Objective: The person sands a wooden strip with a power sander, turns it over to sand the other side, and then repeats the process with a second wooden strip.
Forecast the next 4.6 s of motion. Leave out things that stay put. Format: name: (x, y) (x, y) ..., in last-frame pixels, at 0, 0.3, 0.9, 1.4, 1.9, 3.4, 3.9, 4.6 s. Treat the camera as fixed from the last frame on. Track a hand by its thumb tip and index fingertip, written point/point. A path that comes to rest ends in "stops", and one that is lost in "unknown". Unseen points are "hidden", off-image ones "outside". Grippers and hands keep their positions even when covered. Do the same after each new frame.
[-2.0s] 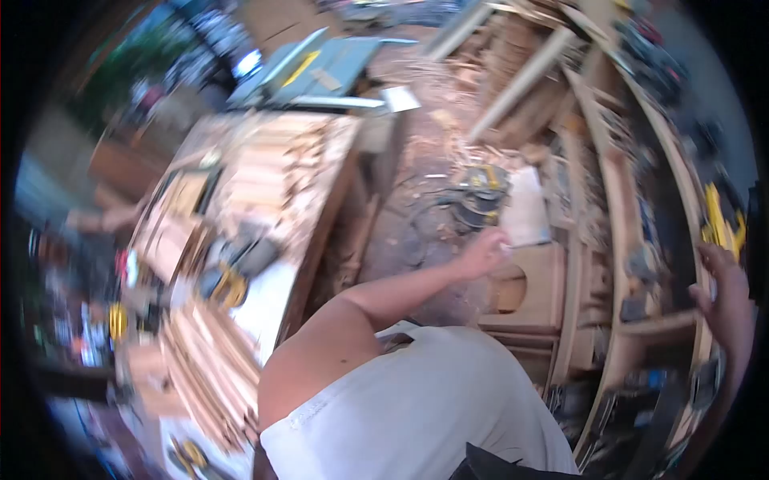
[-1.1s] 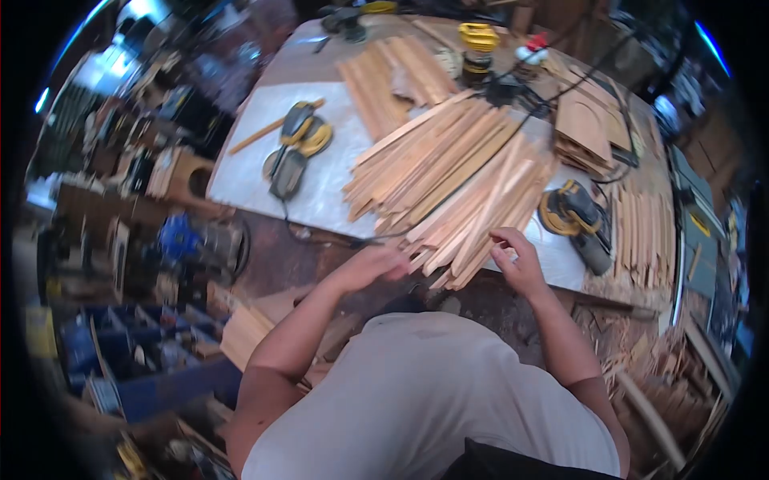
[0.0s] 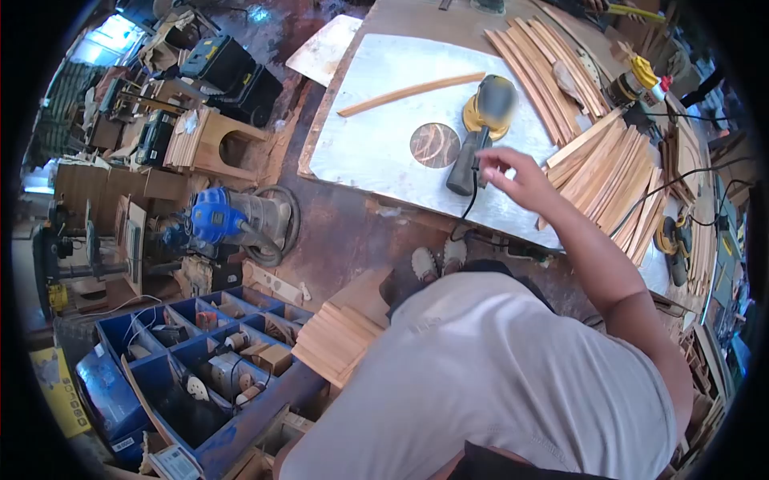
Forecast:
yellow and black power sander: (489, 113) (490, 114) (498, 127) (469, 118) (427, 94) (421, 101) (503, 99) (397, 103)
long thin wooden strip: (408, 91) (408, 91) (415, 92) (407, 110) (400, 114) (404, 120) (417, 109) (398, 111)
left hand: (360, 253)/(366, 264) (364, 310)/(365, 321) (359, 104)/(357, 93) (355, 124)/(348, 124) stops
right hand: (486, 172)/(478, 154) (486, 120)/(485, 104) (477, 90)/(509, 74) (449, 82)/(473, 59) (412, 74)/(417, 45) (401, 77)/(406, 47) (488, 64)/(501, 45) (375, 83)/(375, 51)

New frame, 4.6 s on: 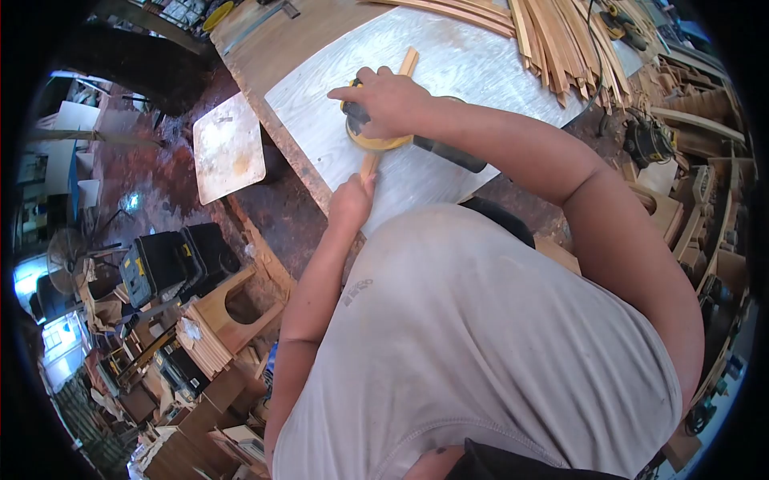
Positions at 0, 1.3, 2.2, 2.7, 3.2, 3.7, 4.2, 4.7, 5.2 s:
yellow and black power sander: (375, 122) (384, 124) (374, 134) (444, 56) (377, 141) (371, 150) (368, 160) (379, 140) (372, 161)
long thin wooden strip: (380, 128) (374, 141) (377, 156) (377, 149) (368, 156) stops
left hand: (373, 173)/(359, 183) (364, 187)/(351, 198) (367, 203)/(354, 215) (357, 211)/(344, 222) (360, 202)/(347, 210) (364, 197)/(350, 207) (369, 198)/(350, 205) stops
right hand: (370, 120)/(334, 91) (380, 123)/(344, 93) (369, 135)/(335, 105) (432, 38)/(417, 8) (373, 130)/(332, 103) (372, 143)/(329, 115) (372, 153)/(327, 125) (378, 140)/(336, 112) (381, 152)/(334, 125)

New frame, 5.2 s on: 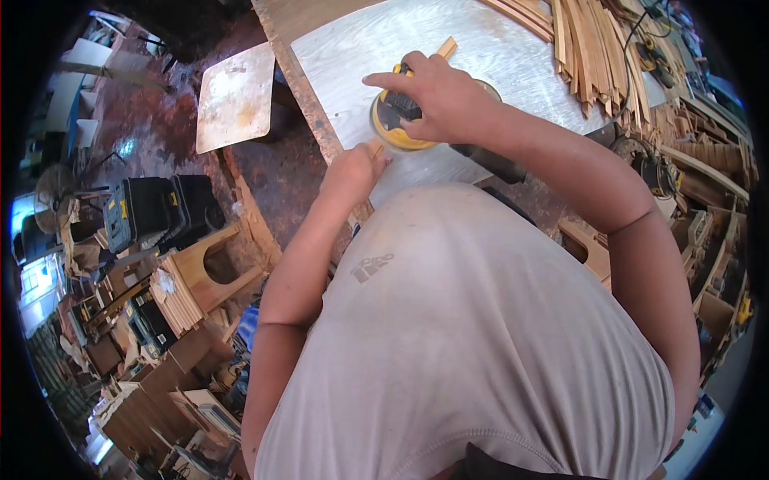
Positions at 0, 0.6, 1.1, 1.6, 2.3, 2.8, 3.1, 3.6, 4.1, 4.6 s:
yellow and black power sander: (404, 118) (442, 86) (421, 94) (506, 46) (511, 72) (517, 74) (491, 66) (418, 76) (420, 71) (425, 75)
long thin wooden strip: (394, 118) (401, 120) (400, 129) (372, 105) (379, 55) (381, 81) (387, 114) (397, 115) stops
left hand: (390, 157)/(366, 161) (386, 166)/(365, 172) (386, 172)/(364, 177) (351, 172)/(330, 176) (323, 151)/(296, 154) (340, 156)/(326, 150) (362, 164)/(353, 165) (379, 156)/(368, 168) (380, 154)/(369, 165) (385, 153)/(374, 166)
right hand: (415, 111)/(373, 72) (434, 69)/(407, 31) (417, 78)/(386, 40) (504, 26)/(501, 3) (504, 55)/(504, 23) (510, 56)/(513, 26) (489, 52)/(491, 15) (414, 63)/(393, 31) (413, 60)/(390, 28) (421, 66)/(398, 31)

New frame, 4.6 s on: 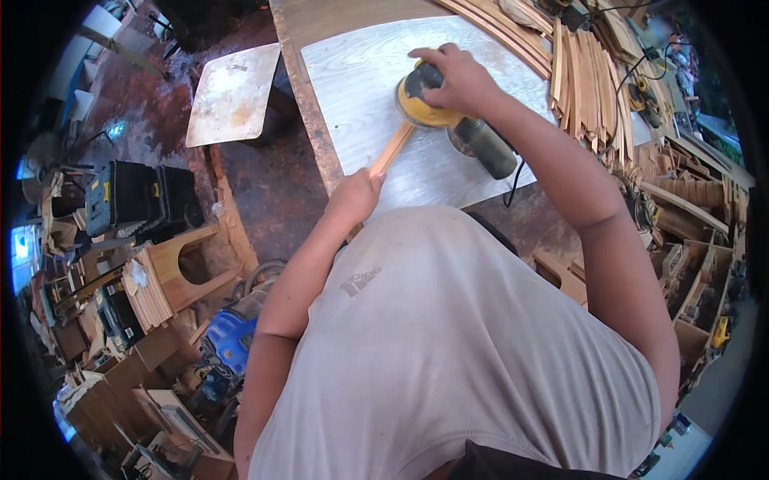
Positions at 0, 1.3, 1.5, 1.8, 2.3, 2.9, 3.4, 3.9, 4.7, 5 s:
yellow and black power sander: (431, 100) (434, 101) (444, 93) (444, 94) (439, 101) (419, 128) (418, 133) (453, 92) (408, 127) (466, 83)
left hand: (381, 171)/(368, 182) (384, 176)/(371, 188) (385, 175)/(371, 187) (384, 174)/(369, 187) (385, 170)/(369, 181) (386, 170)/(370, 181) (387, 172)/(372, 182) (384, 180)/(371, 190) (378, 181)/(365, 191) (369, 185)/(358, 196)
right hand: (429, 90)/(413, 53) (431, 87)/(415, 51) (440, 78)/(425, 44) (439, 85)/(423, 49) (440, 91)/(421, 55) (428, 118)/(402, 80) (424, 128)/(399, 89) (450, 72)/(437, 36) (413, 117)/(388, 78) (459, 69)/(452, 37)

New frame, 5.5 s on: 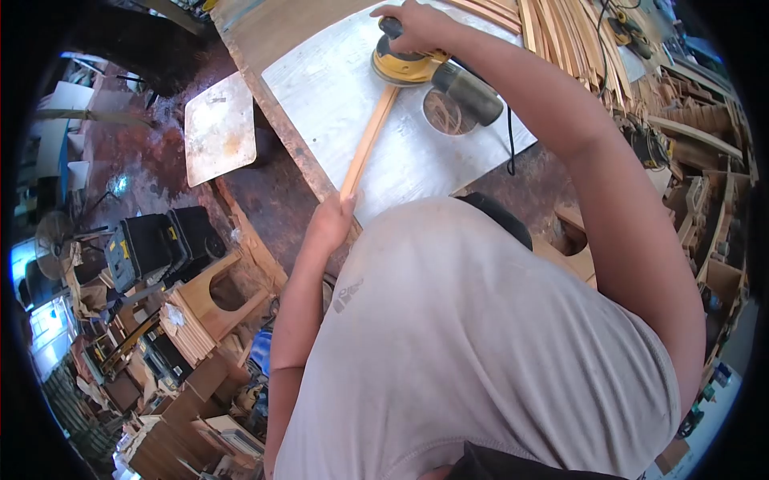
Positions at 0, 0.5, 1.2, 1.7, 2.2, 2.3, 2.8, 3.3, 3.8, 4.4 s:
yellow and black power sander: (408, 60) (411, 67) (397, 97) (388, 101) (451, 48) (459, 57) (461, 68) (462, 66) (464, 67) (455, 70)
long thin wooden strip: (367, 140) (374, 147) (372, 136) (366, 142) (339, 150) (343, 154) (345, 152) (337, 125) (330, 80) (334, 81)
left hand: (352, 191)/(344, 202) (358, 199)/(351, 208) (354, 191)/(348, 203) (350, 198)/(344, 209) (325, 217)/(316, 225) (326, 216)/(316, 224) (331, 215)/(318, 220) (322, 190)/(311, 193) (309, 184)/(300, 185) (307, 189)/(298, 187)
right hand: (397, 45)/(379, 16) (396, 52)/(368, 23) (392, 80)/(360, 50) (382, 83)/(349, 53) (442, 32)/(436, 1) (451, 40)/(445, 8) (456, 56)/(453, 25) (456, 49)/(453, 22) (455, 52)/(450, 19) (446, 55)/(438, 22)

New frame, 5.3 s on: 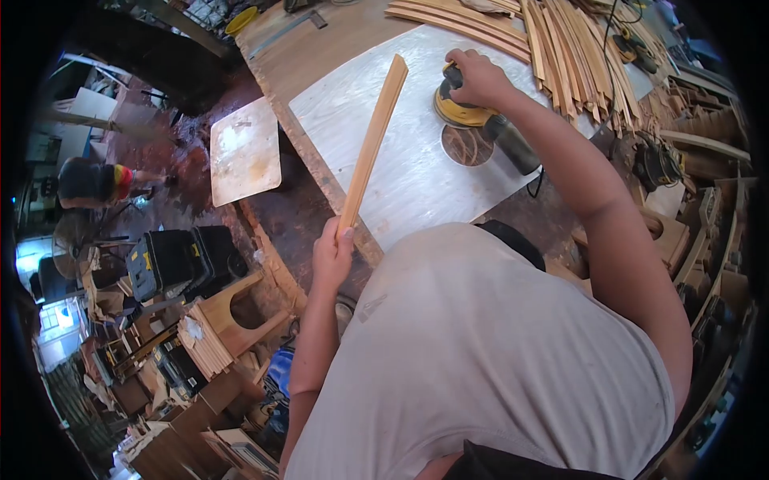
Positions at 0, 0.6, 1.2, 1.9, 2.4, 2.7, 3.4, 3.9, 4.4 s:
yellow and black power sander: (466, 104) (465, 106) (465, 104) (383, 133) (381, 127) (377, 145) (406, 131) (410, 132) (425, 114)
long thin wooden strip: (370, 144) (360, 173) (362, 179) (370, 178) (383, 178) (389, 182) (397, 181) (398, 181) (396, 174)
left hand: (349, 224)/(349, 221) (343, 233)/(340, 236) (349, 220)/(344, 232) (356, 225)/(357, 240) (368, 229)/(367, 243) (372, 228)/(372, 240) (376, 225)/(376, 240) stops
right hand: (455, 88)/(450, 56) (456, 87)/(452, 57) (449, 86)/(451, 54) (363, 118)/(348, 91) (358, 120)/(342, 93) (361, 132)/(342, 111) (393, 117)/(373, 95) (396, 118)/(377, 96) (408, 102)/(391, 78)

